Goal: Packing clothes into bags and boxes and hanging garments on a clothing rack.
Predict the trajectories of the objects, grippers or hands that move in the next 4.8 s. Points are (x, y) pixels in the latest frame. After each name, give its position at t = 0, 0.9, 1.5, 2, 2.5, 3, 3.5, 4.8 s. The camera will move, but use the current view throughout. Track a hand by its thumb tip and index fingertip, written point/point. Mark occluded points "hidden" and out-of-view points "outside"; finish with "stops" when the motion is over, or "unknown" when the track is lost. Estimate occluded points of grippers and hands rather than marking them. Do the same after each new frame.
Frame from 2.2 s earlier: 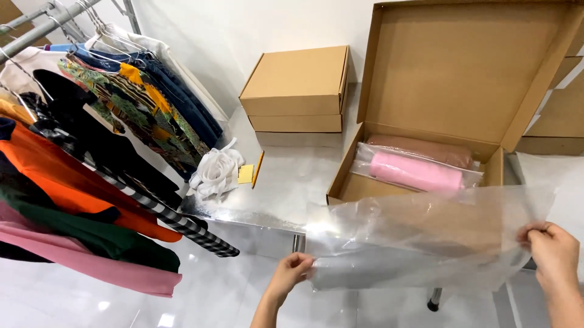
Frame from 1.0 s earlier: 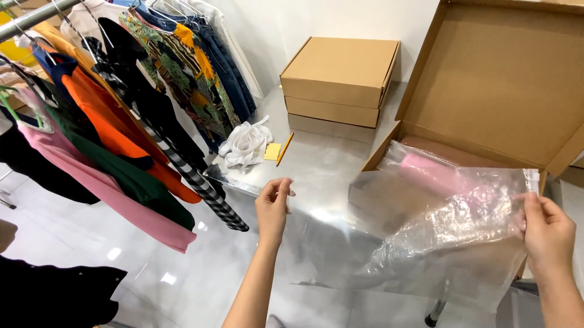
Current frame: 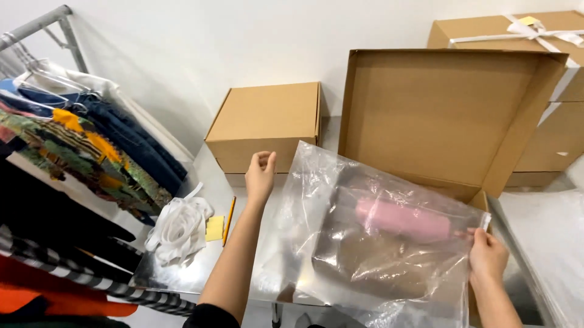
clear plastic zip bag: (379, 239) (373, 260) (373, 287) (443, 326) outside (441, 299) (385, 257) (385, 270)
left hand: (273, 154)/(271, 157) outside outside (540, 307)/(538, 293) outside (423, 234)/(420, 260) (290, 200)/(295, 205) (297, 281)/(302, 277)
right hand: (478, 228)/(466, 230) outside (482, 283)/(480, 265) outside/(542, 321) outside (545, 317)/(531, 322) (485, 215)/(477, 225) (483, 286)/(473, 270)

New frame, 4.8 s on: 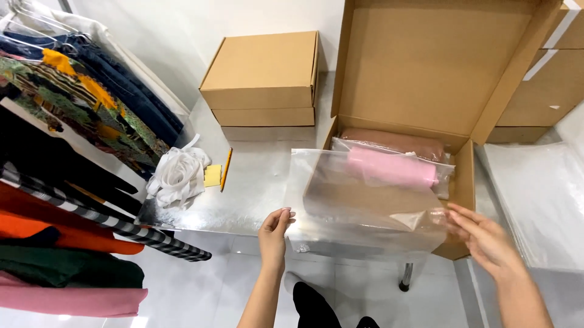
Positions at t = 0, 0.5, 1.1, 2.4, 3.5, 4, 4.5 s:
clear plastic zip bag: (367, 205) (372, 218) (371, 163) (337, 166) outside (566, 208) (561, 206)
left hand: (286, 212)/(291, 210) (277, 202)/(281, 201) (261, 126)/(265, 135) (286, 158)/(279, 149) (480, 175)/(490, 177) (507, 162)/(495, 169) (494, 163)/(482, 161)
right hand: (452, 217)/(446, 206) (463, 207)/(450, 210) (486, 130)/(473, 125) (392, 162)/(391, 161) outside outside outside

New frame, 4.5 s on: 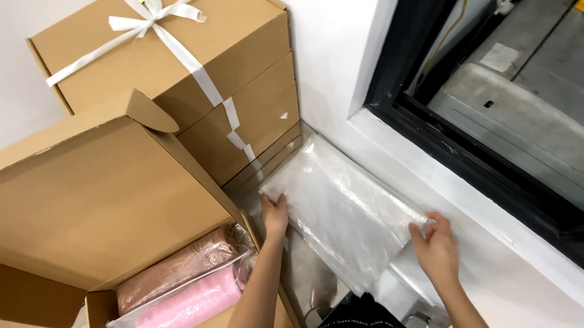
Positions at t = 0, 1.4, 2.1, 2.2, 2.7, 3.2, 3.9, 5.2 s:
clear plastic zip bag: (342, 211) (329, 214) (342, 214) stops
left hand: (281, 195)/(273, 194) (271, 205)/(263, 202) (322, 184)/(313, 165) (335, 178)/(331, 162) (334, 177)/(331, 161) (318, 188)/(317, 172) (327, 191)/(323, 172) (328, 193)/(325, 172)
right hand: (413, 226)/(428, 217) (353, 186)/(350, 170) (333, 193)/(327, 170) (334, 197)/(330, 170) (329, 196)/(332, 167) (325, 195)/(324, 172) (321, 234)/(335, 190) (344, 245)/(370, 207)

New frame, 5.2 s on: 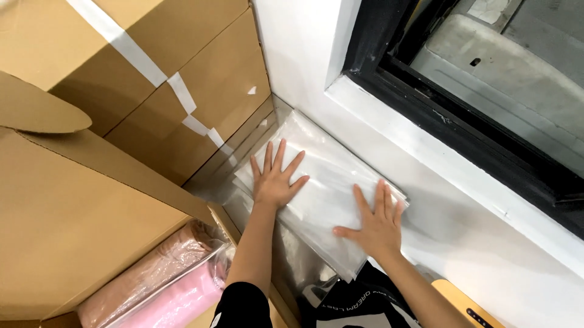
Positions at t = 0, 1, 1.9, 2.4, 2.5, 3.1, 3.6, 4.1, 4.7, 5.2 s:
clear plastic zip bag: (178, 299) (178, 299) (181, 305) (166, 321) (171, 325) outside outside outside outside outside
pink top: (178, 301) (178, 301) (184, 303) (169, 311) (165, 312) outside outside stops
left hand: (309, 177)/(304, 153) (336, 290)/(337, 264) outside outside outside outside outside outside outside outside
right hand: (331, 231)/(355, 187) (341, 222)/(343, 195) (242, 299)/(206, 263) (236, 287)/(219, 255) (227, 277)/(225, 247) outside/(278, 313) outside outside outside outside

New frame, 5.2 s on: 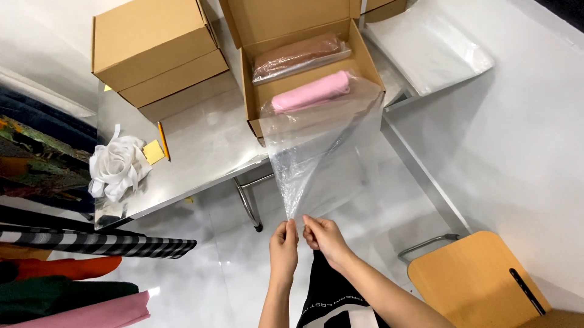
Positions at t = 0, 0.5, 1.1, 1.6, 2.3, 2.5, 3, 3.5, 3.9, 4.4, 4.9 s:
clear plastic zip bag: (324, 146) (326, 155) (330, 160) (336, 160) (339, 148) (347, 138) (353, 112) (357, 122) (348, 146) (346, 118) (329, 59)
pink top: (311, 93) (311, 93) (311, 93) (311, 93) (311, 93) (311, 93) (311, 93) (311, 93) (310, 105) (307, 97) (266, 42)
left hand: (290, 221)/(292, 240) (267, 217)/(267, 233) (372, 232)/(380, 219) (362, 217)/(350, 193) (319, 197)/(325, 183) (310, 169)/(322, 149) (292, 128)/(303, 76) (298, 124)/(314, 81) (250, 60)/(263, 46) (262, 75)/(266, 70) (249, 44)/(254, 50)
right hand: (304, 216)/(311, 233) (408, 195)/(408, 211) (423, 187)/(421, 208) (433, 186)/(432, 207) (447, 180)/(436, 201) (411, 176)/(410, 184) (364, 145)/(364, 143) (313, 105)/(310, 97) (317, 115)/(309, 96) (316, 95)/(305, 87) (267, 42)/(261, 40)

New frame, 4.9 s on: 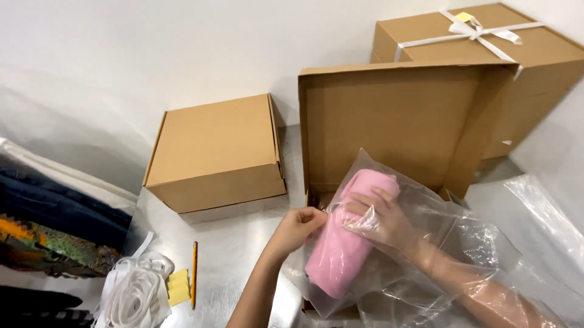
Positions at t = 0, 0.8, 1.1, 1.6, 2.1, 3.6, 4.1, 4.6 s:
clear plastic zip bag: (420, 251) (342, 224) (335, 233) (351, 251) stops
pink top: (351, 232) (422, 226) (478, 256) outside outside outside outside outside
left hand: (326, 217)/(329, 221) (230, 209)/(234, 207) (235, 229)/(237, 223) (390, 296)/(398, 287) outside outside outside outside
right hand: (352, 232)/(344, 223) (434, 236)/(419, 215) (471, 245)/(494, 236) (549, 319)/(528, 308) outside outside outside outside

